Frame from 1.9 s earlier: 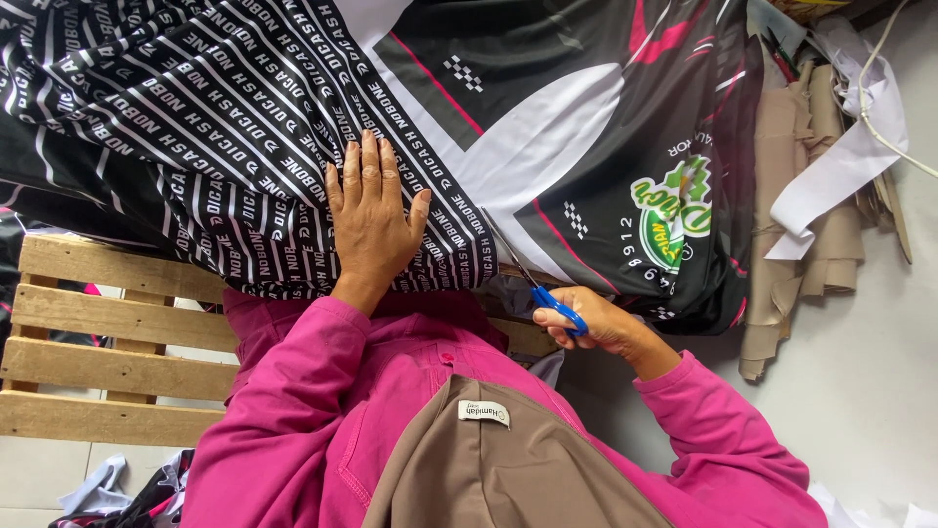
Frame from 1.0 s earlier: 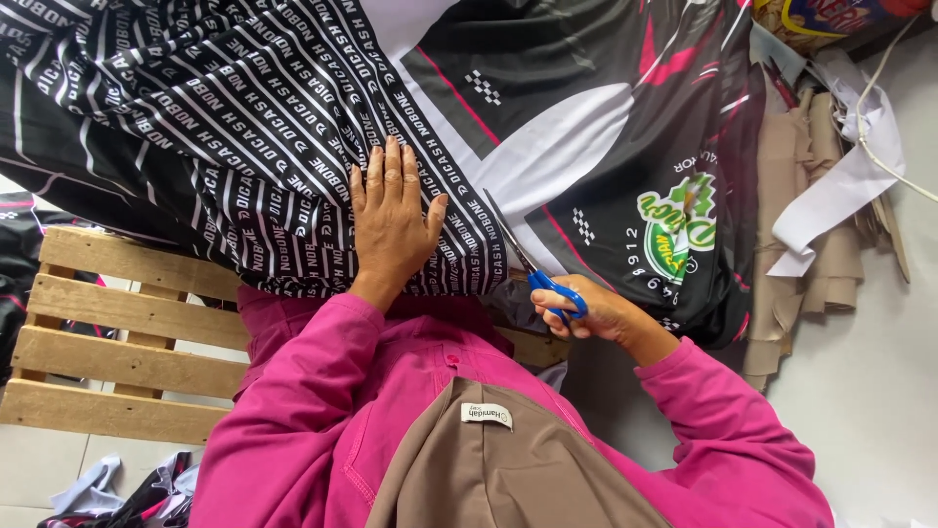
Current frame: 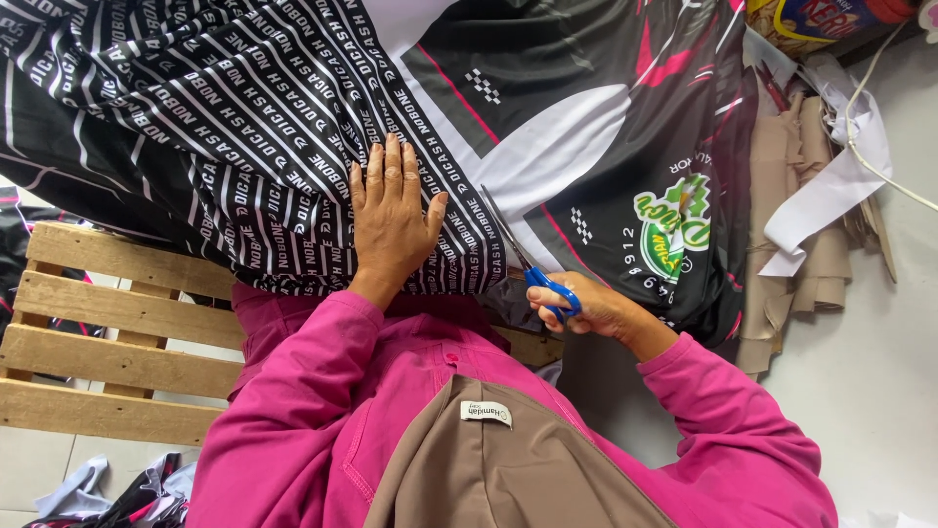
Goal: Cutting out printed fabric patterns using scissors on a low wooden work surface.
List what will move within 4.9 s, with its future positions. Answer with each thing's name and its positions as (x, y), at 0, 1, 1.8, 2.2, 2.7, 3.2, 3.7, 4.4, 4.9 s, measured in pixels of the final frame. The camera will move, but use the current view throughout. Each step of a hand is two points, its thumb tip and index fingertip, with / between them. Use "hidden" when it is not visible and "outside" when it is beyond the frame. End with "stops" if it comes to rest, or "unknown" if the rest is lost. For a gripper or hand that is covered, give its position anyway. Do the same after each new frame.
blue-handled scissors: (532, 273) (522, 255) (509, 232) (510, 231) (549, 225) (616, 181) (745, 235) (649, 280) (579, 281)
black, white and pink printed fabric sheet: (462, 139) (455, 143) (453, 140) (452, 140) (447, 135) (443, 137) (473, 152) (509, 179) (458, 145)
left hand: (444, 191)/(409, 146) (442, 190)/(407, 144) (442, 190)/(407, 144) (442, 191)/(408, 144) (449, 200)/(432, 158) (477, 266)/(465, 264) (520, 292)/(512, 291) (309, 70)/(291, 45) outside
right hand: (523, 289)/(536, 303) (510, 272)/(528, 286) (498, 244)/(512, 264) (495, 245)/(512, 261) (533, 247)/(548, 247) (614, 207)/(632, 203) (738, 259)/(752, 259) (629, 297)/(634, 287) (571, 314)/(579, 309)

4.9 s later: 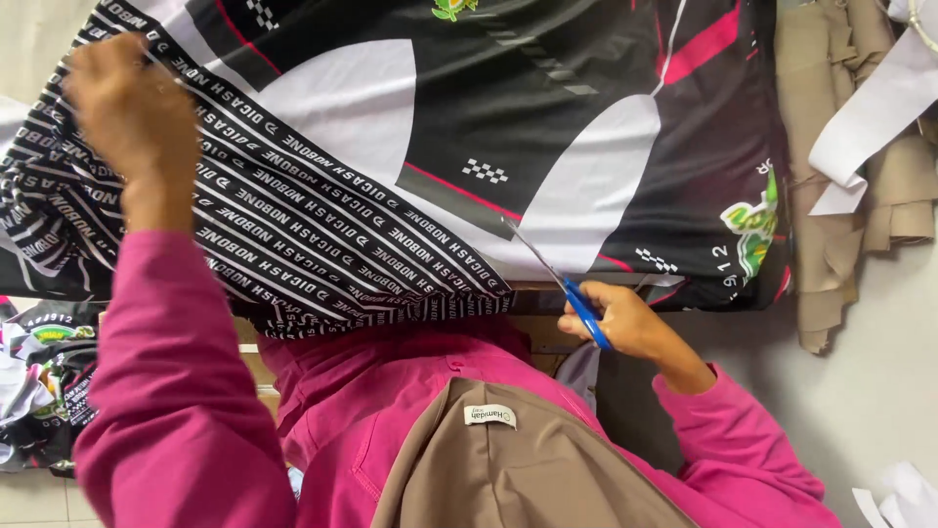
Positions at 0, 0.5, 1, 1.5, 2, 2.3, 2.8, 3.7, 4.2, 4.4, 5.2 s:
blue-handled scissors: (564, 285) (547, 309) (538, 304) (525, 287) (525, 287) (507, 277) (503, 275) (480, 256) (468, 248) (462, 245) (440, 232)
black, white and pink printed fabric sheet: (410, 164) (414, 161) (405, 163) (401, 168) (404, 166) (403, 165) (399, 164) (389, 166) stops
left hand: (146, 84)/(139, 51) (301, 41)/(299, 19) (361, 206)/(334, 180) (353, 212)/(318, 174) (360, 207)/(324, 172) (379, 192)/(342, 155) (375, 192)/(340, 153) stops
right hand: (560, 323)/(570, 315) (548, 346)/(557, 343) (538, 335)/(555, 339) (523, 318)/(547, 323) (520, 318)/(545, 323) (502, 305)/(530, 311) (497, 304)/(528, 311) (477, 283)/(504, 292) (461, 273)/(488, 283) (456, 271)/(483, 281) (432, 256)/(459, 268)

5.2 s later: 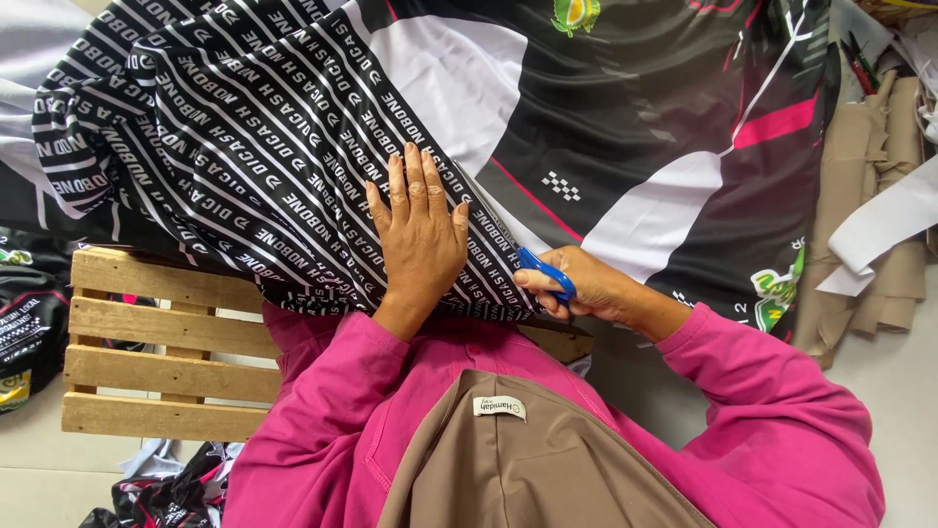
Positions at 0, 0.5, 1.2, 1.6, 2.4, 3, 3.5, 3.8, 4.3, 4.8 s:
blue-handled scissors: (522, 254) (511, 242) (498, 223) (489, 212) (525, 217) (747, 156) (878, 186) (739, 194) (779, 231) (735, 139)
black, white and pink printed fabric sheet: (484, 176) (480, 177) (478, 174) (473, 171) (475, 172) (491, 170) (586, 173) (586, 176) (612, 218) (641, 225)
left hand: (463, 202)/(428, 154) (463, 201)/(426, 154) (462, 201)/(425, 154) (461, 201)/(425, 154) (466, 208)/(438, 160) (524, 267)/(511, 268) (535, 288)/(524, 287) (537, 295)/(524, 293) (584, 377)/(579, 372) (402, 154)/(393, 125)
right hand: (511, 276)/(533, 292) (499, 264)/(520, 281) (487, 242)/(507, 260) (479, 234)/(501, 249) (503, 233)/(521, 241) (719, 179)/(749, 183) (863, 196)/(876, 212) (733, 213)/(748, 209) (761, 250)/(769, 260) (691, 165)/(718, 143)

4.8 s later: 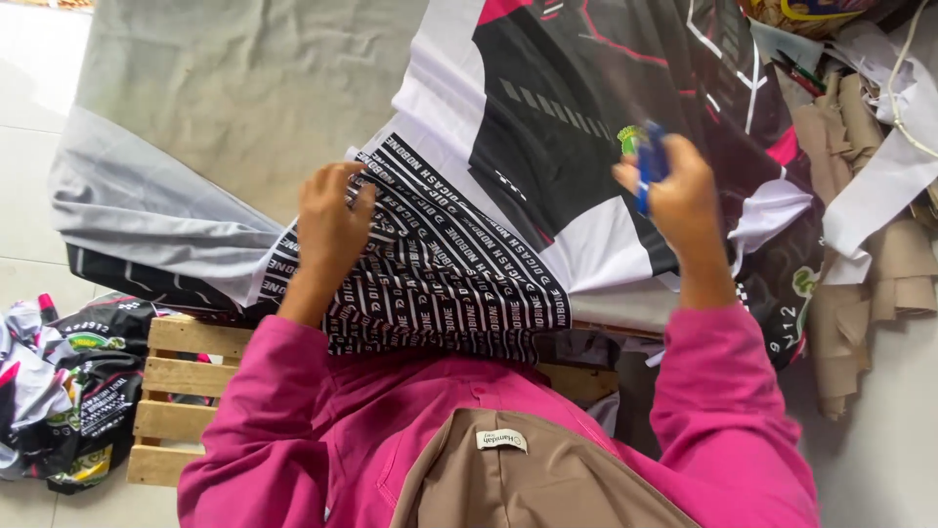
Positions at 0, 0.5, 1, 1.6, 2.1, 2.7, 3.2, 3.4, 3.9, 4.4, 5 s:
blue-handled scissors: (646, 144) (432, 33) (453, 54) (526, 86) (601, 119) (575, 293) (566, 274) (562, 273) (552, 259) stops
black, white and pink printed fabric sheet: (586, 227) (565, 150) (532, 178) (518, 153) (534, 144) (541, 167) (534, 172) stops
left hand: (377, 194)/(368, 173) (332, 187)/(324, 192) (335, 179)/(331, 157) (286, 61)/(295, 63) (497, 161)/(492, 126) (468, 180)/(444, 147) (461, 181)/(443, 146) stops
right hand: (615, 171)/(635, 150) (466, 62)/(468, 46) (495, 67)/(486, 54) outside (578, 147)/(575, 143) (564, 312)/(578, 325) (554, 290)/(568, 308) (551, 289)/(566, 306) (542, 268)/(553, 290) stops

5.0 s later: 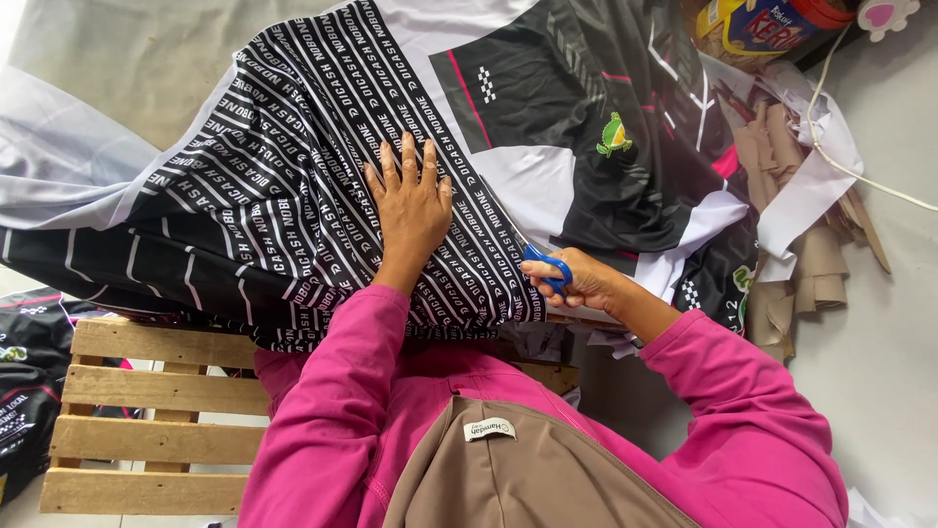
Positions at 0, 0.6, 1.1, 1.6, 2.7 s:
blue-handled scissors: (531, 252) (521, 238) (519, 237) (510, 223) (493, 193)
right hand: (520, 265)/(535, 282) (512, 246)/(523, 269) (510, 250)/(525, 267) (500, 233)/(513, 254) (480, 202)/(494, 225)

